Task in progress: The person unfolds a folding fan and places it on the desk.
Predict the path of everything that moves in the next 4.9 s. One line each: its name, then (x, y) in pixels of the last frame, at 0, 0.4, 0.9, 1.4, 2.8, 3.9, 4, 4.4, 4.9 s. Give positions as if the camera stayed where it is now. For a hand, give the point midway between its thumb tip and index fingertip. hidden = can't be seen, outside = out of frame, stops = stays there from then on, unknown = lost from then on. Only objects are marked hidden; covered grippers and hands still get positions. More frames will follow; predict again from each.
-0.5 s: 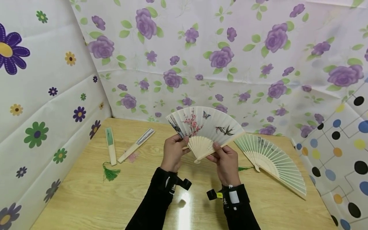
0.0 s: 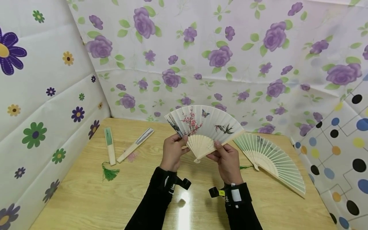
white folding fan with blossoms and birds: (202, 128) (202, 126) (202, 127) (202, 124) (202, 123) (204, 118) (204, 118) (203, 118) (223, 141)
left hand: (186, 134) (184, 133) (185, 134) (183, 133) (182, 133) (182, 134) (182, 134) (182, 134) (196, 148)
right hand: (211, 141) (213, 139) (212, 140) (213, 140) (215, 139) (220, 139) (221, 139) (220, 139) (237, 162)

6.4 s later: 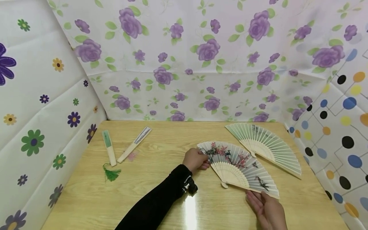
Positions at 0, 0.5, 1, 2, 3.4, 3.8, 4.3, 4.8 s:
white floral folding fan with pink tassel: (134, 144) (134, 144) (134, 144) (149, 152) (190, 145) (192, 143) stops
left hand: (206, 158) (206, 159) (187, 151) (146, 157) (189, 148) stops
right hand: (258, 189) (258, 190) (241, 186) (169, 157) (187, 141) (192, 139) (189, 144) (190, 143)

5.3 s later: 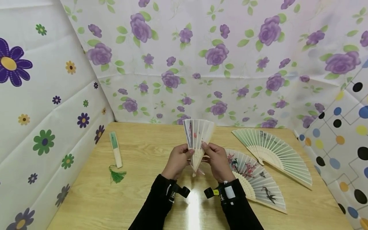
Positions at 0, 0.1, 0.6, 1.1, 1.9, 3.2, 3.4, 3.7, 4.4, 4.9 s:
white floral folding fan with pink tassel: (198, 142) (197, 142) (198, 141) (198, 140) (198, 138) (195, 131) (195, 131) (196, 132) (195, 130) (194, 127)
left hand: (194, 148) (193, 147) (192, 147) (191, 145) (188, 144) (183, 142) (182, 140) (183, 141) (181, 141) (179, 140)

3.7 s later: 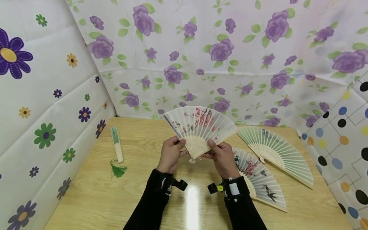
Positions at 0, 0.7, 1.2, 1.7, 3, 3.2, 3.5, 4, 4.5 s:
white floral folding fan with pink tassel: (198, 129) (197, 127) (196, 125) (196, 125) (193, 120) (192, 120) (193, 119) (192, 118) (196, 122)
left hand: (184, 138) (183, 138) (181, 137) (180, 138) (176, 134) (176, 134) (176, 134) (175, 134) (175, 140)
right hand: (203, 140) (204, 141) (205, 139) (206, 139) (213, 142) (212, 141) (212, 139) (216, 141) (217, 144)

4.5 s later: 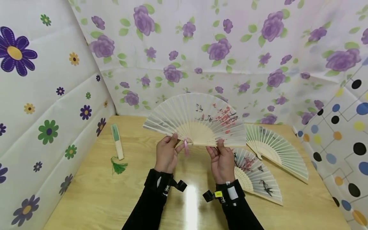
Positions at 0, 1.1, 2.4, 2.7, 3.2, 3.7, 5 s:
white floral folding fan with pink tassel: (194, 119) (188, 138) (192, 185) (190, 187) stops
green folding fan with green tassel: (117, 142) (117, 142) (117, 142) (117, 142) (117, 142) (116, 140) (170, 138)
left hand: (175, 137) (164, 150) (157, 174) (155, 174) (128, 153) (125, 147) (163, 145)
right hand: (216, 141) (218, 163) (230, 214) (230, 219) (204, 181) (155, 145) (170, 129)

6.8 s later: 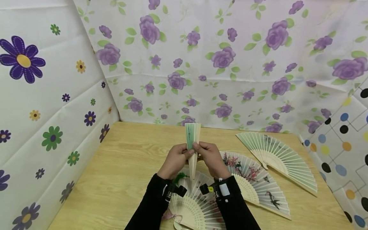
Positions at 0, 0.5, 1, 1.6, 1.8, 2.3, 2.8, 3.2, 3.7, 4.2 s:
green folding fan with green tassel: (193, 148) (192, 143) (193, 143) (190, 139) (191, 138) (190, 136) (191, 135) (190, 132) (191, 129) (190, 129)
left hand: (192, 149) (188, 145) (188, 144) (184, 142) (184, 141) (181, 140) (180, 141) (179, 139) stops
right hand: (190, 145) (194, 140) (194, 142) (192, 144) (193, 143) (193, 142) (195, 142) stops

